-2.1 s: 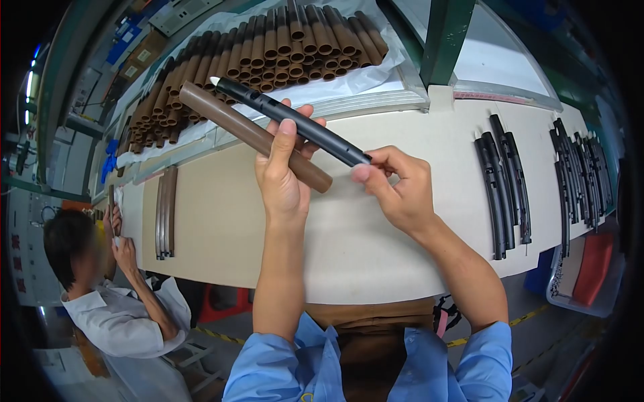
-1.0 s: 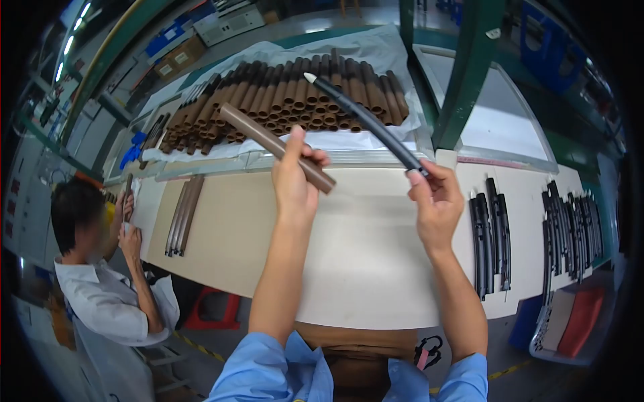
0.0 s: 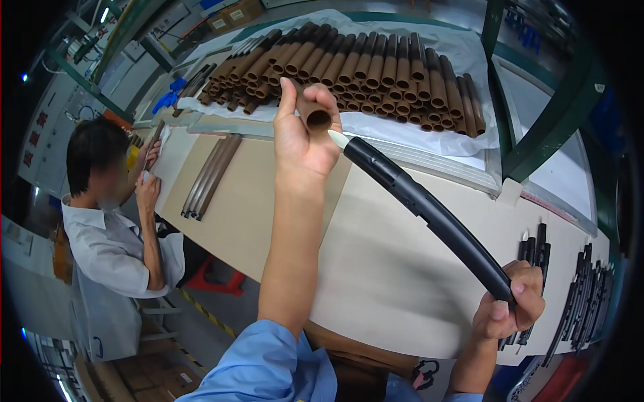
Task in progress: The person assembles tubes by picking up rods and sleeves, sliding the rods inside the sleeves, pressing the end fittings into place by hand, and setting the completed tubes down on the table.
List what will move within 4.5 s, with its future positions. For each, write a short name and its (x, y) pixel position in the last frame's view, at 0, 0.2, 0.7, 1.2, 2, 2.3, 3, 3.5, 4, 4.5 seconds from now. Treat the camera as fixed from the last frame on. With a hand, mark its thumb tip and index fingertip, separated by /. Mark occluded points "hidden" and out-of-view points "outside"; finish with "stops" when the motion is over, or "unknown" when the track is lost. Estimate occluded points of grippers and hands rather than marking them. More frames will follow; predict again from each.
brown tube sleeve: (312, 111) (304, 112) (318, 115) (319, 113) (336, 104) (396, 113) (490, 196) (476, 194) (464, 191) (463, 184)
black rod with white tip: (433, 209) (435, 211) (434, 211) (437, 213) (388, 174) (397, 136) (474, 203) (464, 202) (455, 199) (455, 193)
left hand: (285, 78)/(307, 87) (286, 91)/(313, 94) (306, 84)/(317, 96) (307, 78)/(320, 102) (330, 86)/(351, 97) (423, 117)/(421, 123) (492, 217)/(482, 188) (480, 213)/(471, 184) (476, 207)/(462, 204) (469, 202)/(460, 196)
right hand: (490, 310)/(517, 283) (492, 308)/(516, 281) (488, 301)/(512, 280) (486, 295)/(510, 279) (426, 252)/(443, 243) (431, 232)/(450, 224) (439, 223)/(445, 211) (438, 226)/(439, 214) (437, 225)/(440, 213) (440, 223)/(439, 224)

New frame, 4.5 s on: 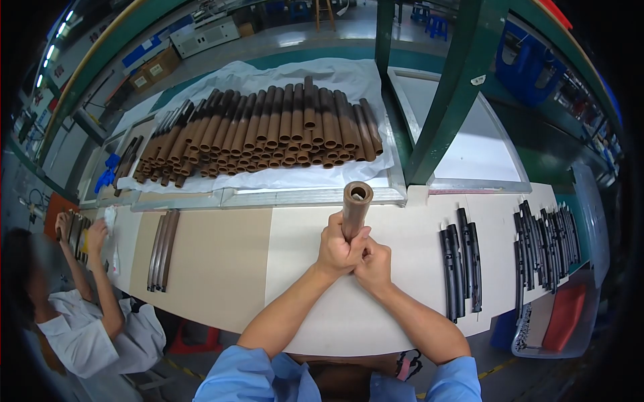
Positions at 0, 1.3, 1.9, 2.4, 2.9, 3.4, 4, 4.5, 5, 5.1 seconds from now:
brown tube sleeve: (354, 214) (363, 232) (363, 230) (366, 231) (366, 230) (298, 227) (178, 250) (173, 246) (176, 265) (176, 265)
black rod with white tip: (354, 220) (367, 241) (370, 239) (371, 238) (371, 237) (299, 234) (178, 254) (173, 250) (175, 270) (175, 270)
left hand: (362, 227)/(355, 224) (353, 203)/(365, 219) (352, 205)/(368, 217) (352, 206)/(370, 217) (351, 205)/(370, 215) (300, 216)/(314, 219) (184, 266)/(173, 263) (179, 253)/(160, 242) (176, 250)/(155, 236) (183, 227)/(164, 213)
right hand: (351, 245)/(351, 246) (365, 264)/(383, 253) (373, 262)/(390, 255) (377, 260)/(395, 254) (377, 261)/(394, 255) (370, 278)/(384, 242) (359, 259)/(362, 244) (387, 291)/(389, 284) stops

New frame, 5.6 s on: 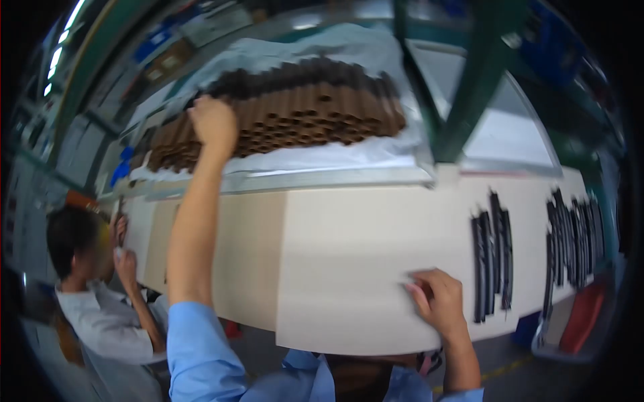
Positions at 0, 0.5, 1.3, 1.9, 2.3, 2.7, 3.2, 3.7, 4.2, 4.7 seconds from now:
brown tube sleeve: hidden (235, 175) (308, 190) (306, 196) (301, 194) (301, 194) (233, 204) (225, 208) stops
black rod with white tip: (478, 267) (482, 266) (339, 171) (332, 183) (326, 180) (334, 179) (364, 205) (365, 232) (364, 240) (363, 235)
left hand: (221, 108)/(213, 103) (245, 176)/(259, 168) (335, 191)/(340, 174) (337, 197)/(332, 172) (335, 196)/(327, 171) (326, 192)/(332, 170) (205, 196)/(223, 186) (194, 205)/(222, 192) (194, 204)/(225, 186) (197, 205)/(227, 187)
right hand: (412, 284)/(417, 278) (484, 304)/(494, 300) (374, 236)/(383, 219) (373, 249)/(391, 229) (372, 245)/(380, 228) (382, 243)/(393, 224) (423, 266)/(434, 244) (429, 286)/(443, 259) (429, 294)/(444, 266) (426, 287)/(436, 266)

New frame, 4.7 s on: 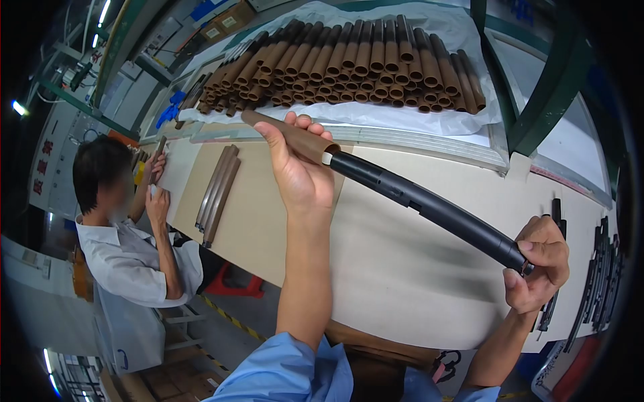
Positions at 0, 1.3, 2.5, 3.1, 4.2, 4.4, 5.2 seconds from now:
brown tube sleeve: (292, 137) (483, 147) (412, 152) (437, 178) (440, 183) stops
black rod with white tip: (433, 206) (471, 160) (421, 163) (445, 191) (449, 195) stops
left hand: (257, 127)/(295, 116) (485, 187)/(474, 167) (391, 127)/(423, 134) (422, 149)/(443, 163) (425, 155)/(444, 166) stops
right hand: (503, 274)/(522, 248) (438, 210)/(440, 198) (440, 219)/(465, 200) (445, 233)/(471, 218) (445, 231)/(474, 223) stops

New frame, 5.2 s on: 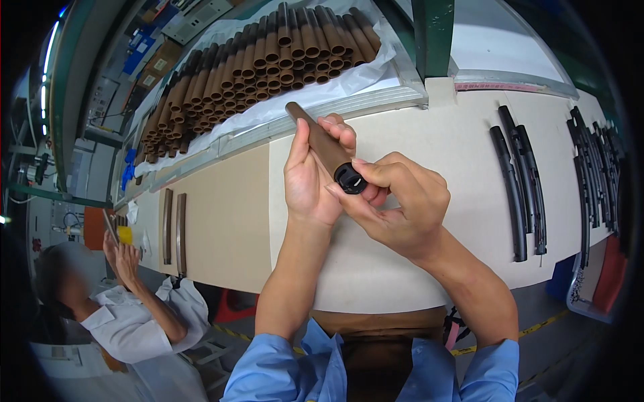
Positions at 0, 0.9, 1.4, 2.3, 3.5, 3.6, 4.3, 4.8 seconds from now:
brown tube sleeve: (321, 143) (188, 217) (192, 226) stops
black rod with white tip: (327, 151) (192, 221) (193, 224) (195, 231) stops
brown tube sleeve: hidden hidden hidden (221, 144) (239, 113) (238, 116) (236, 126) (229, 125)
black rod with white tip: (512, 192) (512, 192) (512, 192) (512, 192) (317, 103) (310, 111) (298, 120) (290, 120)
left hand: (301, 123)/(319, 125) (198, 226)/(188, 229) (212, 105)/(197, 99) (192, 205)/(203, 181) (262, 106)/(283, 94) (266, 108)/(280, 101) (264, 114)/(273, 101) (265, 114)/(268, 102)
right hand: (338, 191)/(362, 170) (349, 162)/(351, 144) (339, 169)/(339, 156) (404, 145)/(408, 140) (337, 150)/(341, 127) (327, 157)/(331, 133) (347, 171)/(352, 143) (346, 162)/(351, 141)

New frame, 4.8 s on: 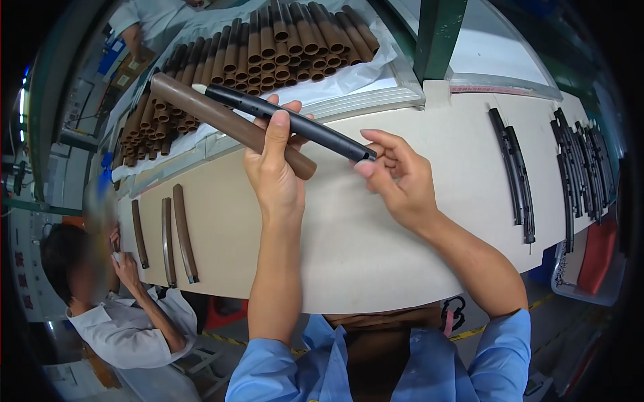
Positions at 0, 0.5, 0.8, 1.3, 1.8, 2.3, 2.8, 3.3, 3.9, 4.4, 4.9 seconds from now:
brown tube sleeve: (233, 124) (196, 139) (148, 145) (168, 147) (169, 145) (171, 145) (190, 154) (190, 154) (174, 152) (190, 131) (333, 114)
black rod with white tip: (287, 119) (322, 84) (342, 101) (322, 176) (329, 165) (336, 154) (335, 160) (327, 174) (315, 176) (284, 153) (345, 127)
left hand: (277, 113)/(274, 99) (210, 116)/(231, 102) (127, 145)/(138, 124) (145, 144)/(158, 127) (146, 144)/(161, 125) (142, 146)/(162, 129) (166, 144)/(175, 142) (171, 148)/(181, 139) (149, 150)/(172, 131) (176, 130)/(213, 112) (361, 145)/(346, 131)
right hand: (359, 164)/(362, 143) (387, 147)/(391, 125) (427, 197)/(446, 159) (398, 217)/(401, 193) unknown

